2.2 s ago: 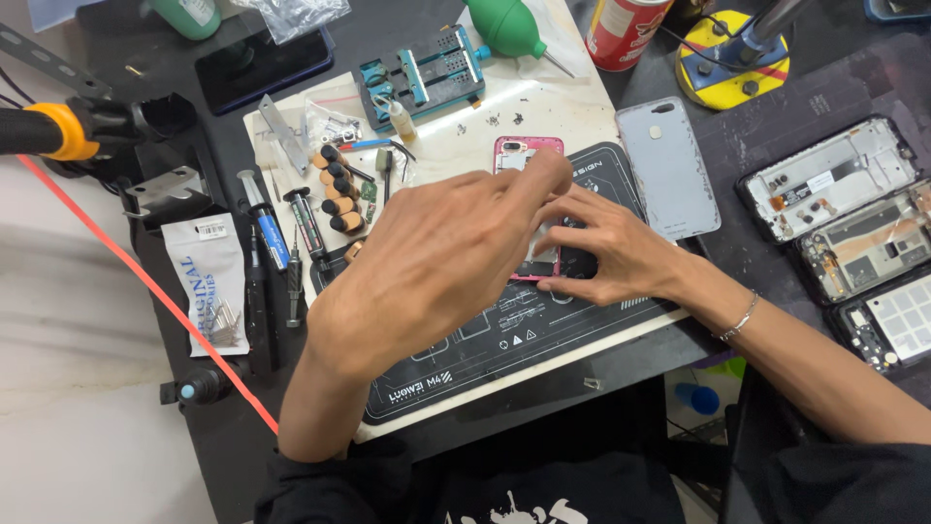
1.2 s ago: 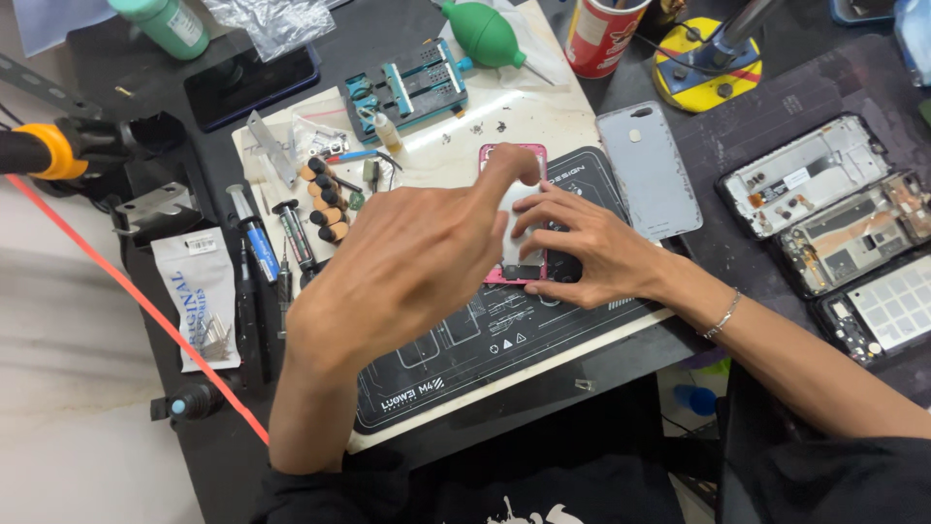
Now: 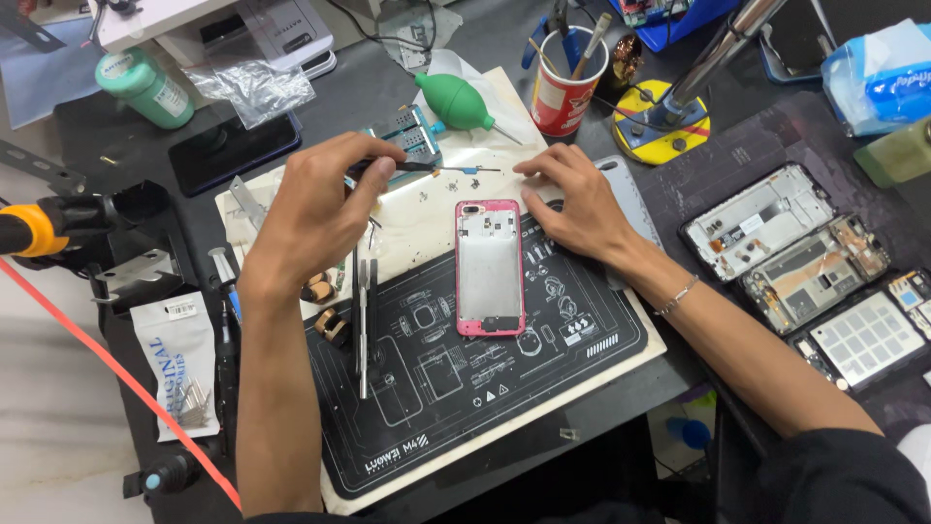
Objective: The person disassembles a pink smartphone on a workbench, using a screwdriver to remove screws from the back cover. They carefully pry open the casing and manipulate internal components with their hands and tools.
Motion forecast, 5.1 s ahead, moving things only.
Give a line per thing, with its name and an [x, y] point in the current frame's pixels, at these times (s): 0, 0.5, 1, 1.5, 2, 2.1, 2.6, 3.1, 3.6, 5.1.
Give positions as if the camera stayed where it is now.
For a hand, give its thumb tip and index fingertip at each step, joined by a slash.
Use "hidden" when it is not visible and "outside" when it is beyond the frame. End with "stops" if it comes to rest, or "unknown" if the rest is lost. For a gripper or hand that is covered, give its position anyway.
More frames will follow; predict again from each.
black precision screwdriver with blue band: [415, 166] [419, 168] [416, 180] [413, 212] [427, 248] [431, 254] [446, 280] [427, 294] [412, 289] [431, 311]
left hand: [393, 164]/[401, 156] [397, 168]/[406, 162] [388, 177]/[400, 171] [385, 208]/[393, 196] [409, 235]/[409, 230] [414, 243]/[413, 239] [431, 274]/[427, 270] [446, 300]/[432, 285] [436, 296]/[414, 292] [446, 304]/[432, 294]
right hand: [526, 196]/[520, 176] [524, 205]/[514, 178] [518, 208]/[514, 180] [515, 239]/[507, 231] [515, 287]/[518, 279] [516, 294]/[519, 285] [517, 309]/[519, 300] [511, 342]/[497, 293] [511, 352]/[485, 327] [522, 346]/[490, 343]

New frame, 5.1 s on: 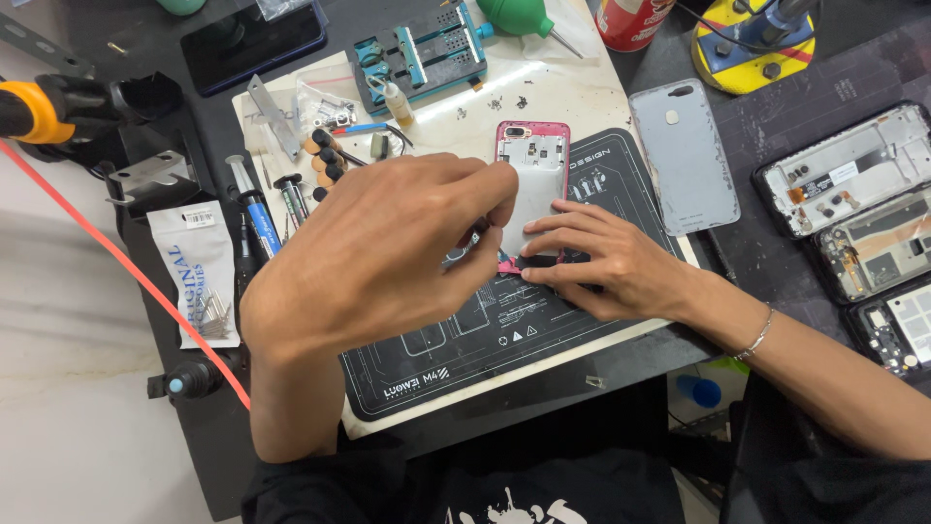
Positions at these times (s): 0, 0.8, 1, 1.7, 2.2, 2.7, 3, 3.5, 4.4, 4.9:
left hand: [492, 228]/[477, 216] [507, 228]/[513, 182] [515, 241]/[545, 180] [529, 224]/[541, 170] [528, 220]/[533, 179] [495, 210]/[515, 167] [513, 219]/[524, 169] [518, 199]/[515, 172] [515, 250]/[511, 215] [496, 247]/[461, 241]
right hand: [559, 286]/[526, 280] [554, 282]/[538, 254] [554, 285]/[537, 251] [554, 288]/[539, 252] [554, 288]/[539, 253] [556, 287]/[539, 254] [555, 287]/[538, 254] [569, 290]/[536, 246] stops

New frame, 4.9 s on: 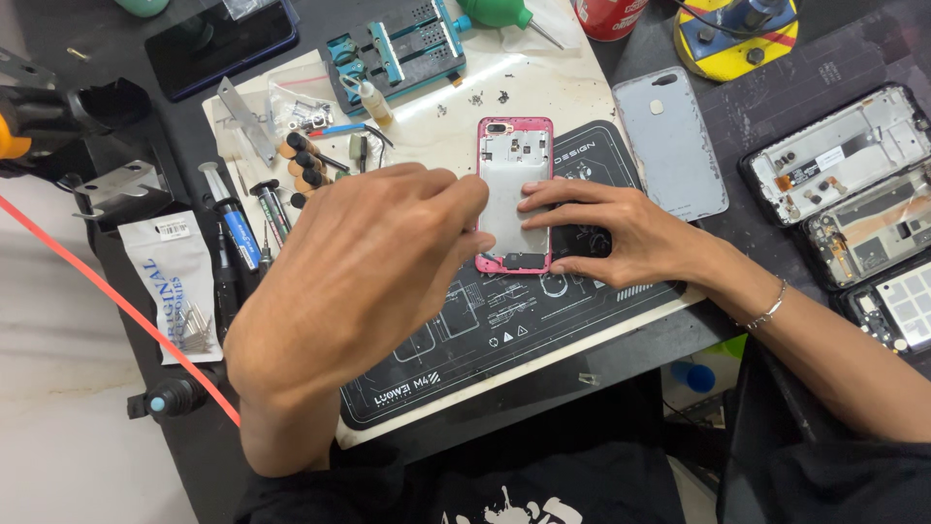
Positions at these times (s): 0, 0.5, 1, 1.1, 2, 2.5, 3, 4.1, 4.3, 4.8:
left hand: [480, 239]/[443, 234] [495, 239]/[460, 243] [503, 234]/[453, 223] [499, 232]/[446, 230] [467, 247]/[475, 215] [487, 255]/[507, 199] [480, 251]/[509, 210] [483, 279]/[515, 239] [502, 265]/[516, 236] [483, 242]/[514, 187]
right hand: [559, 278]/[527, 232] [557, 275]/[526, 230] [560, 278]/[529, 248] [562, 279]/[528, 254] [560, 280]/[526, 255] [562, 279]/[529, 248] stops

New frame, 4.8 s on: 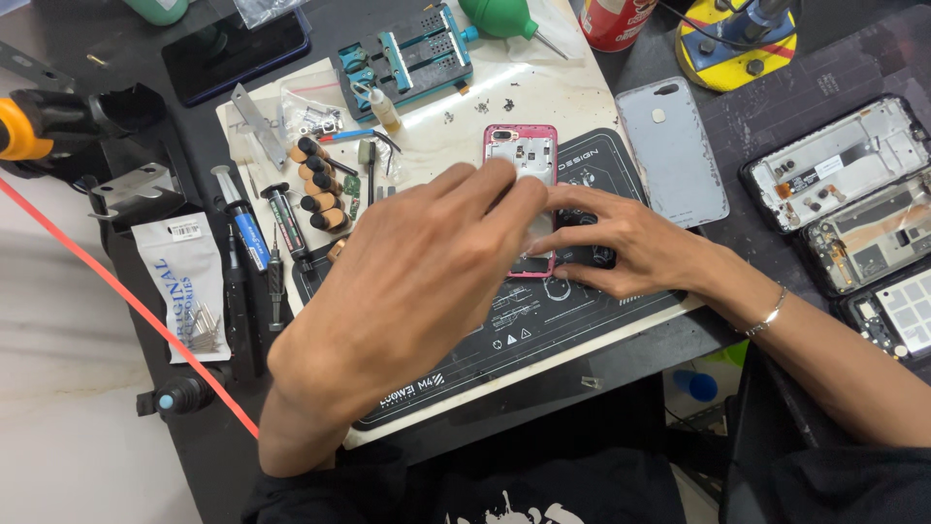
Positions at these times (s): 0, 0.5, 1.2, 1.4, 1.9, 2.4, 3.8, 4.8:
black precision screwdriver with blue band: hidden hidden hidden hidden [517, 237] [541, 223] [542, 238] [535, 248]
left hand: [491, 247]/[523, 193] [488, 259]/[526, 218] [479, 255]/[515, 197] [467, 241]/[488, 200] [473, 234]/[506, 199] [495, 219]/[524, 197] [536, 232]/[534, 204] [505, 231]/[537, 203]
right hand: [564, 283]/[534, 253] [566, 283]/[536, 251] [564, 283]/[536, 256] [564, 284]/[537, 259] [572, 272]/[546, 241] [575, 267]/[565, 251] [566, 261]/[572, 250] [566, 277]/[550, 242]

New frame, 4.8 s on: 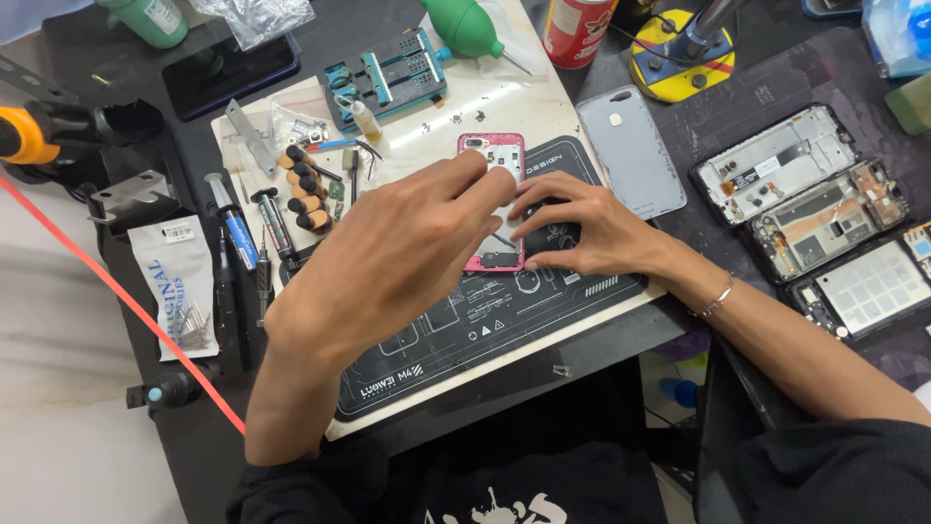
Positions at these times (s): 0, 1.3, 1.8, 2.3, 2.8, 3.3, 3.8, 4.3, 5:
black precision screwdriver with blue band: [492, 234] [502, 228] [502, 226] [502, 221] [456, 195] [456, 195] [461, 198] [461, 246] [453, 229]
left hand: [464, 219]/[491, 192] [472, 224]/[494, 199] [495, 217]/[493, 200] [495, 215]/[489, 199] [460, 198]/[454, 181] [455, 197]/[449, 179] [456, 203]/[453, 184] [453, 252]/[453, 234] [448, 238]/[443, 219]
right hand: [533, 273]/[517, 240] [532, 270]/[530, 254] [532, 266]/[530, 253] [532, 263]/[530, 251] [539, 271]/[536, 261] [539, 275]/[536, 264] [539, 279]/[537, 268] [541, 310]/[536, 298] [546, 301]/[539, 288]

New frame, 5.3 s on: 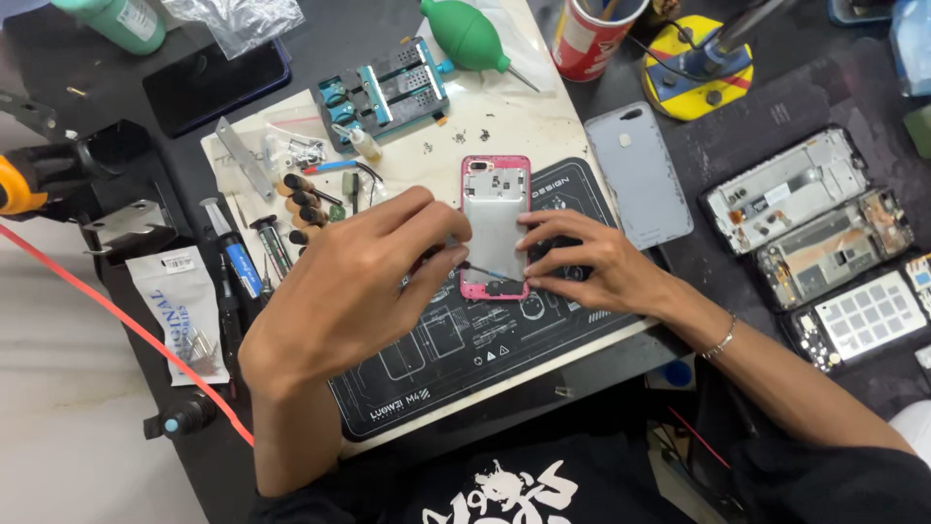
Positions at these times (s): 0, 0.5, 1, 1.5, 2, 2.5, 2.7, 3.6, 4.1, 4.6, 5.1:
black precision screwdriver with blue band: [457, 262] [464, 261] [451, 260] [454, 266] [470, 288] [469, 297] [470, 293] [485, 273] [496, 271] hidden hidden
left hand: [462, 257]/[456, 242] [468, 254]/[464, 238] [454, 265]/[450, 244] [460, 263]/[454, 248] [471, 279]/[463, 269] [481, 283]/[469, 275] [482, 278]/[470, 269] [506, 275]/[477, 271] [515, 267]/[491, 261] [531, 255]/[501, 254] [525, 290]/[532, 254]
right hand: [539, 292]/[531, 282] [536, 294]/[527, 286] [535, 303]/[527, 295] [529, 307]/[524, 298] [527, 309]/[522, 298] [529, 303]/[523, 292] [529, 304]/[522, 292] [538, 314]/[517, 275] [539, 310]/[523, 280] [538, 307]/[528, 278] [538, 308]/[522, 267]

